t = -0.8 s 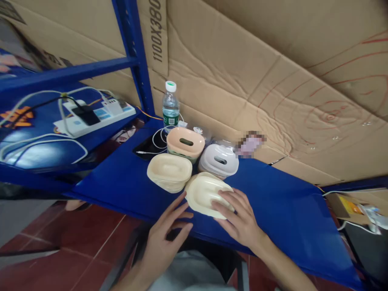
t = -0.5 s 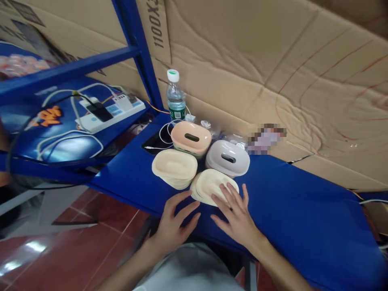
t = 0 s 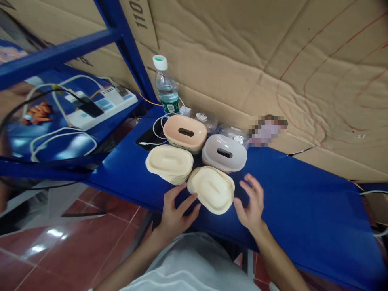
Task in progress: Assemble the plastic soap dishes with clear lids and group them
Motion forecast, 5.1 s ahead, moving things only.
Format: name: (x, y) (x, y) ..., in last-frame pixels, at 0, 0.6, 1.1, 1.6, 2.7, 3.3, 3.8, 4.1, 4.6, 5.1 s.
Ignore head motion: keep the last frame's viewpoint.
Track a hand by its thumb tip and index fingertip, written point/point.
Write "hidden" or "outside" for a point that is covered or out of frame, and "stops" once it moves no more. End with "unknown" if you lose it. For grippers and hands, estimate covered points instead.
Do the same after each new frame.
cream soap dish base: (213, 190) (213, 190) (213, 190) (213, 190) (213, 190) (213, 190) (213, 190) (215, 188) (215, 188) (248, 208)

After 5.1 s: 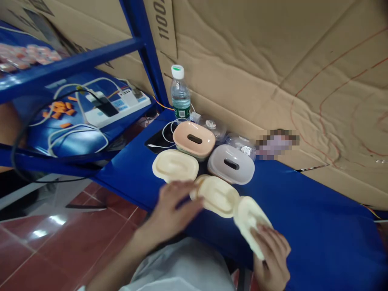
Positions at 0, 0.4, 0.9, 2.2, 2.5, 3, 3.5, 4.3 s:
cream soap dish base: (252, 225) (279, 221) (274, 220) hidden hidden hidden hidden hidden
lavender slotted soap tray: (231, 164) (231, 164) (242, 166) (252, 229) (251, 229) (252, 226) (253, 229) (253, 229)
clear lid with sticker: (241, 145) (241, 145) (241, 145) (240, 146) (241, 146) (262, 220) (254, 228) (254, 227)
left hand: (197, 206)/(203, 203) (189, 186)/(197, 178) (231, 184)/(242, 181) (240, 247)/(250, 242) (239, 248)/(248, 243) (238, 241)/(253, 232) (239, 244)/(250, 234) (239, 243)/(246, 229)
right hand: (258, 248)/(256, 237) (273, 239)/(272, 224) (279, 248)/(273, 229) (251, 158)/(251, 143) (253, 151)/(253, 141) (278, 249)/(287, 236) (263, 258)/(269, 248) (257, 256)/(259, 247)

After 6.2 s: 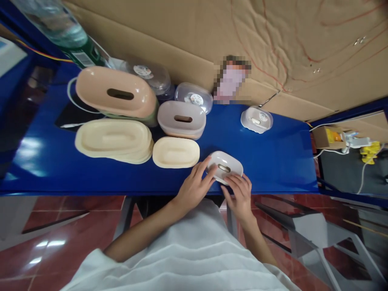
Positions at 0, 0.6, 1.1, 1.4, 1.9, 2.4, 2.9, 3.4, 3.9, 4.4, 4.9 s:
cream soap dish base: (176, 152) (176, 152) (176, 152) (176, 152) (176, 152) (176, 152) (177, 158) (184, 161) (208, 169) hidden hidden
lavender slotted soap tray: (225, 167) (223, 171) (221, 171) (221, 171) (221, 173) (227, 172) (253, 139) stops
lavender slotted soap tray: (182, 118) (182, 118) (182, 118) (182, 118) (182, 118) (182, 118) (182, 118) (192, 109) (227, 162) (215, 162) (215, 169)
clear lid with sticker: (195, 98) (195, 98) (196, 96) (237, 150) (222, 171) (228, 171) (253, 138) stops
left hand: (213, 179)/(219, 167) (217, 186)/(219, 178) (214, 186)/(216, 177) (214, 184)/(209, 159) (215, 187)/(216, 165) (214, 186)/(222, 171) (164, 177)/(177, 171) (165, 183)/(180, 177) (206, 182)/(213, 176) (204, 182)/(214, 170) (206, 184)/(212, 175)
right hand: (227, 186)/(224, 180) (232, 141)/(225, 128) (212, 113)/(211, 94) (244, 166)/(247, 150) (226, 187)/(225, 178) (234, 184)/(238, 174) (212, 118)/(207, 105) (202, 136)/(195, 121) (233, 181)/(227, 172) (220, 178)/(216, 171) (228, 151)/(221, 140)

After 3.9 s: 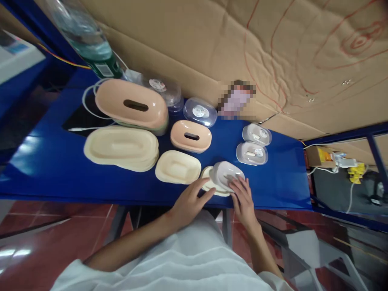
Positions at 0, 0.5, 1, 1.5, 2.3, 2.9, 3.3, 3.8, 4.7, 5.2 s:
cream soap dish base: (178, 167) (178, 167) (178, 167) (178, 167) (178, 167) (178, 167) (179, 166) (204, 177) (192, 172) (190, 166)
lavender slotted soap tray: (229, 175) (218, 175) (219, 182) (215, 186) (219, 183) (245, 176) (243, 172) (268, 171) (270, 177) (270, 177)
peach slotted soap tray: (191, 136) (191, 136) (191, 136) (191, 136) (191, 136) (191, 136) (191, 136) (191, 136) (206, 153) (188, 167)
clear lid with sticker: (201, 112) (201, 112) (201, 112) (201, 110) (219, 180) (246, 174) (244, 171) (268, 171) (267, 180) (267, 180)
left hand: (208, 195)/(215, 189) (205, 194)/(216, 183) (207, 196)/(214, 188) (207, 197)/(213, 192) (203, 198)/(209, 185) (195, 196)/(206, 194) (175, 183)/(181, 175) (200, 194)/(207, 191) (185, 187)/(189, 181) (178, 181)/(182, 172)
right hand: (234, 195)/(228, 185) (221, 191)/(218, 184) (231, 166)/(225, 155) (211, 127)/(208, 110) (222, 197)/(221, 183) (245, 190)/(247, 177) (233, 176)/(240, 160) (258, 174)/(265, 161) (219, 170)/(213, 161) (205, 174)/(194, 168)

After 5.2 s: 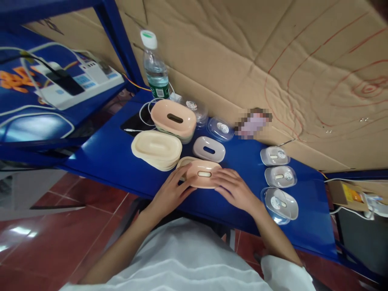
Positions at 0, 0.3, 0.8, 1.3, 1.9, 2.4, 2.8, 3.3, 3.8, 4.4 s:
peach slotted soap tray: (204, 174) (205, 176) (216, 184) (220, 191) (221, 199) (231, 204) (234, 203) (228, 200) (229, 199) (231, 197)
clear lid with sticker: (221, 129) (218, 125) (220, 141) (226, 138) (221, 197) (231, 204) (234, 203) (228, 200) (229, 198) (232, 197)
left hand: (192, 185)/(198, 176) (191, 188)/(198, 181) (201, 194)/(206, 187) (208, 205)/(212, 196) (209, 205)/(219, 191) (218, 214)/(225, 201) (224, 214)/(233, 206) (215, 211)/(226, 203) (217, 209)/(225, 199) (218, 207)/(226, 199)
right hand: (218, 183)/(209, 175) (217, 133)/(218, 123) (232, 147)/(234, 137) (222, 156)/(231, 138) (221, 218)/(222, 196) (255, 221)/(266, 203) (240, 220)/(252, 200) (232, 217)/(240, 203) (232, 217)/(239, 203) (271, 209)/(286, 195)

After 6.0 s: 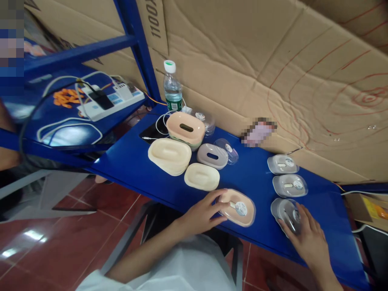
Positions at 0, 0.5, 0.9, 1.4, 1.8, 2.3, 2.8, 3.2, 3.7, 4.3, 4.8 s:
cream soap dish base: (202, 176) (202, 176) (202, 176) (202, 176) (202, 176) (202, 176) (203, 177) (201, 187) (209, 186) hidden hidden
lavender slotted soap tray: (290, 185) (290, 185) (290, 185) (290, 185) (290, 185) (303, 186) (306, 180) stops
lavender slotted soap tray: (286, 213) (289, 212) (288, 211) (291, 209) (307, 204) (320, 203) stops
peach slotted soap tray: (236, 207) (235, 207) (235, 207) (236, 206) (257, 190) (277, 188) (283, 186) stops
lavender slotted soap tray: (212, 156) (212, 156) (212, 156) (212, 156) (212, 156) (212, 156) (212, 156) (212, 157) (215, 161) (210, 183) (211, 181)
clear lid with sticker: (290, 184) (290, 184) (290, 184) (290, 184) (290, 184) (304, 185) (307, 179) stops
clear lid with sticker: (286, 213) (289, 212) (288, 211) (291, 209) (308, 203) (321, 203) stops
clear lid with sticker: (238, 207) (236, 207) (236, 207) (237, 206) (259, 190) (278, 188) (284, 186) stops
left hand: (225, 219)/(231, 207) (225, 219)/(230, 207) (225, 219)/(230, 206) (224, 217)/(230, 207) (249, 200)/(254, 193) (271, 198)/(280, 189) (204, 194)/(208, 183) (193, 198)/(199, 195) (202, 196)/(205, 191) (203, 198)/(209, 180) (202, 193)/(200, 169)
right hand: (282, 222)/(296, 203) (286, 222)/(299, 205) (286, 221)/(299, 204) (287, 217)/(299, 204) (312, 219)/(315, 200) (305, 199)/(306, 186) (239, 189)/(233, 178) (217, 171)/(214, 162) (222, 174)/(218, 165) (218, 197)/(211, 191) (230, 166)/(229, 156)

